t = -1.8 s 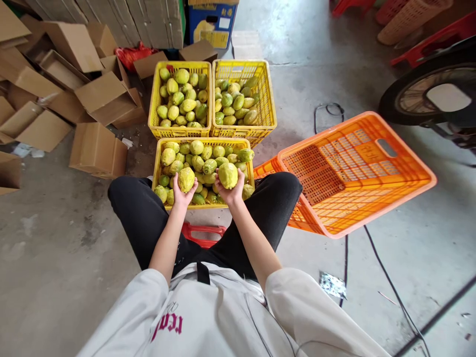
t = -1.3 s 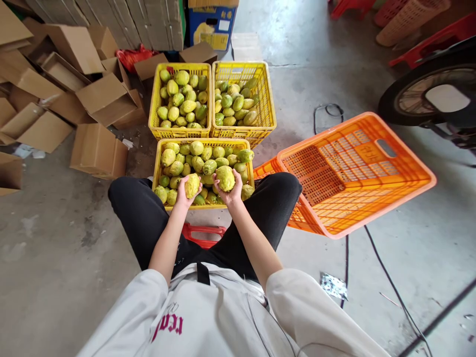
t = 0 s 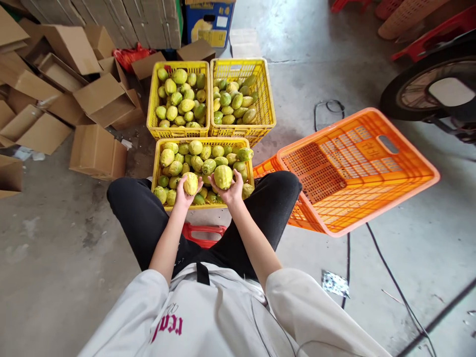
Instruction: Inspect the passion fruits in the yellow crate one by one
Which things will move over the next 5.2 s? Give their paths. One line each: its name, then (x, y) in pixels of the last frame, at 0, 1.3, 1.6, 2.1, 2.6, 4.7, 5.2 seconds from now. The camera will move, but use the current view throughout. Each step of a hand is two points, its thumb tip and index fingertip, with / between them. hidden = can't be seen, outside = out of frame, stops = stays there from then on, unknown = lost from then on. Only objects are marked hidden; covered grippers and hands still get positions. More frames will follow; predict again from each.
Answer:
yellow-green passion fruit: (191, 183) (188, 181) (184, 183) (186, 188) (187, 188) (219, 124) hidden
left hand: (186, 174)/(189, 173) (180, 174)/(186, 173) (176, 176)/(184, 175) (175, 181)/(189, 178) (177, 180)/(192, 177) (212, 115)/(217, 121) (196, 200)/(192, 200)
right hand: (233, 168)/(225, 169) (228, 167)/(221, 169) (231, 169)/(223, 169) (231, 170)/(221, 170) (230, 171)/(222, 173) (239, 187)/(244, 186) (220, 182)/(224, 183)

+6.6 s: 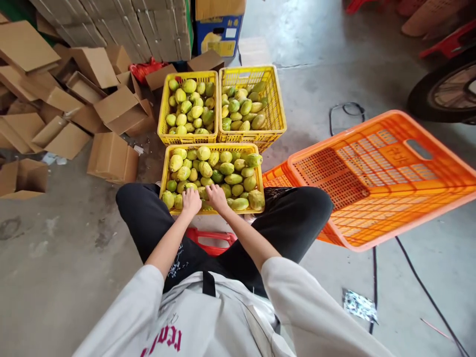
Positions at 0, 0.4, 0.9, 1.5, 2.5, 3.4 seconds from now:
mottled green passion fruit: hidden hidden (225, 188) (232, 203) (225, 206) (228, 202)
right hand: (206, 199)/(206, 187) (202, 207)/(203, 197) (231, 175)/(224, 178) (235, 188)/(228, 192) (225, 193)/(223, 195) (230, 192)/(226, 194)

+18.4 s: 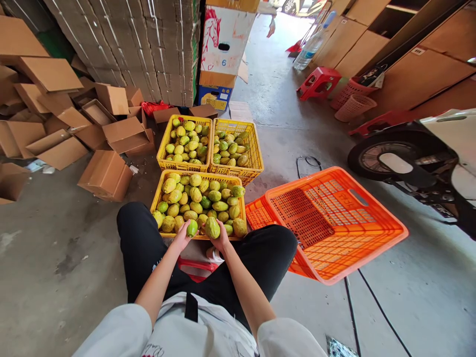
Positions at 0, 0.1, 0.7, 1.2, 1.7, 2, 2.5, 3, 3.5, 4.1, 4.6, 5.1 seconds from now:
left hand: (192, 219)/(189, 222) (191, 219)/(190, 221) (188, 219)/(191, 223) (184, 220)/(188, 222) (179, 222)/(186, 221) (182, 221)/(188, 221) (189, 220)/(187, 222) (186, 217)/(191, 220) (190, 220)/(189, 221) stops

